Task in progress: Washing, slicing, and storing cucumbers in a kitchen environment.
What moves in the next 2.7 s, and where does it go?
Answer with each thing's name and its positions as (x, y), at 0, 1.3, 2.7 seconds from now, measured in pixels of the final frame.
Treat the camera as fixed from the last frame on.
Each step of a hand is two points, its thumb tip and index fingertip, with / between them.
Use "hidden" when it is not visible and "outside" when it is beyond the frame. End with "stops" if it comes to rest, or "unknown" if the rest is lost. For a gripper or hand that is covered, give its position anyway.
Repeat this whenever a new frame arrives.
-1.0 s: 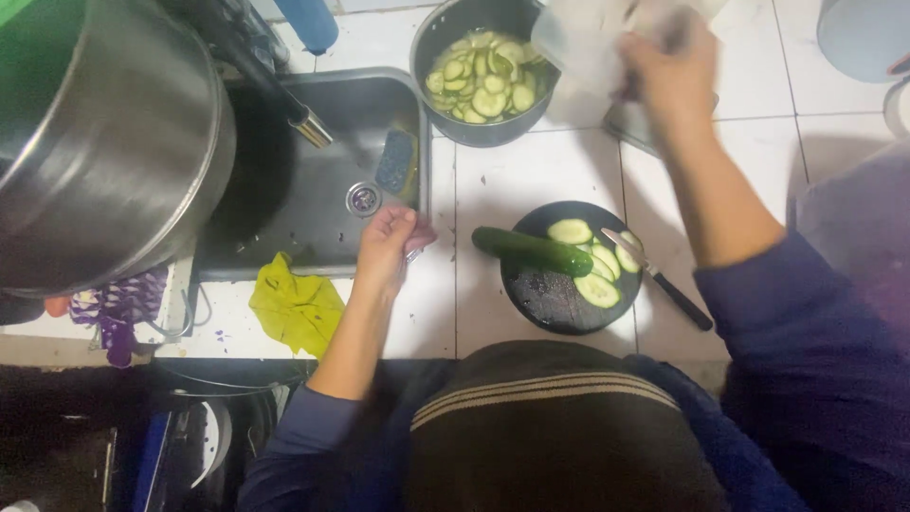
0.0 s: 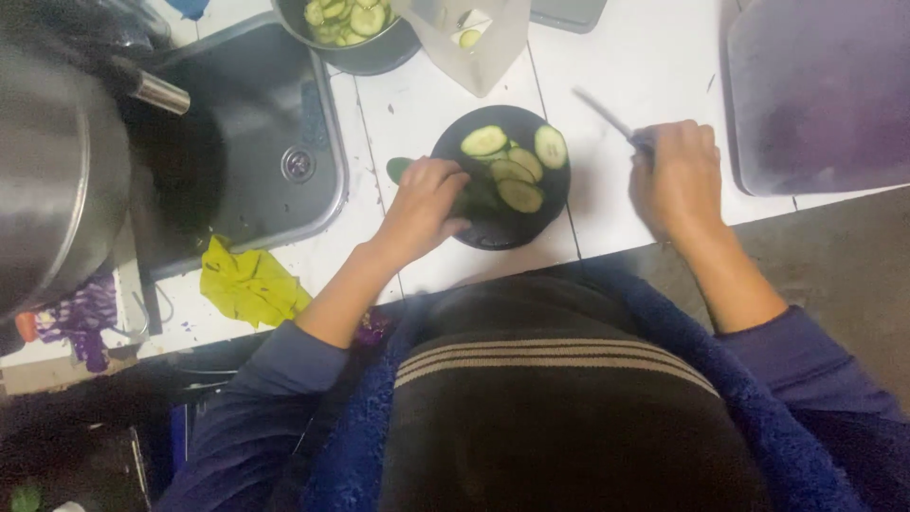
clear plastic pitcher: (469, 36) (469, 36) (560, 62)
blue-handled knife: (633, 137) (667, 141) hidden
bunch of cucumber slices: (515, 165) (536, 160) (560, 66)
partly cut cucumber: (442, 188) (470, 193) (470, 193)
left hand: (462, 228)/(466, 178) (541, 192)/(524, 137) (510, 125)/(499, 15)
right hand: (641, 160)/(642, 138) (547, 183)/(555, 145) (636, 52)/(648, 17)

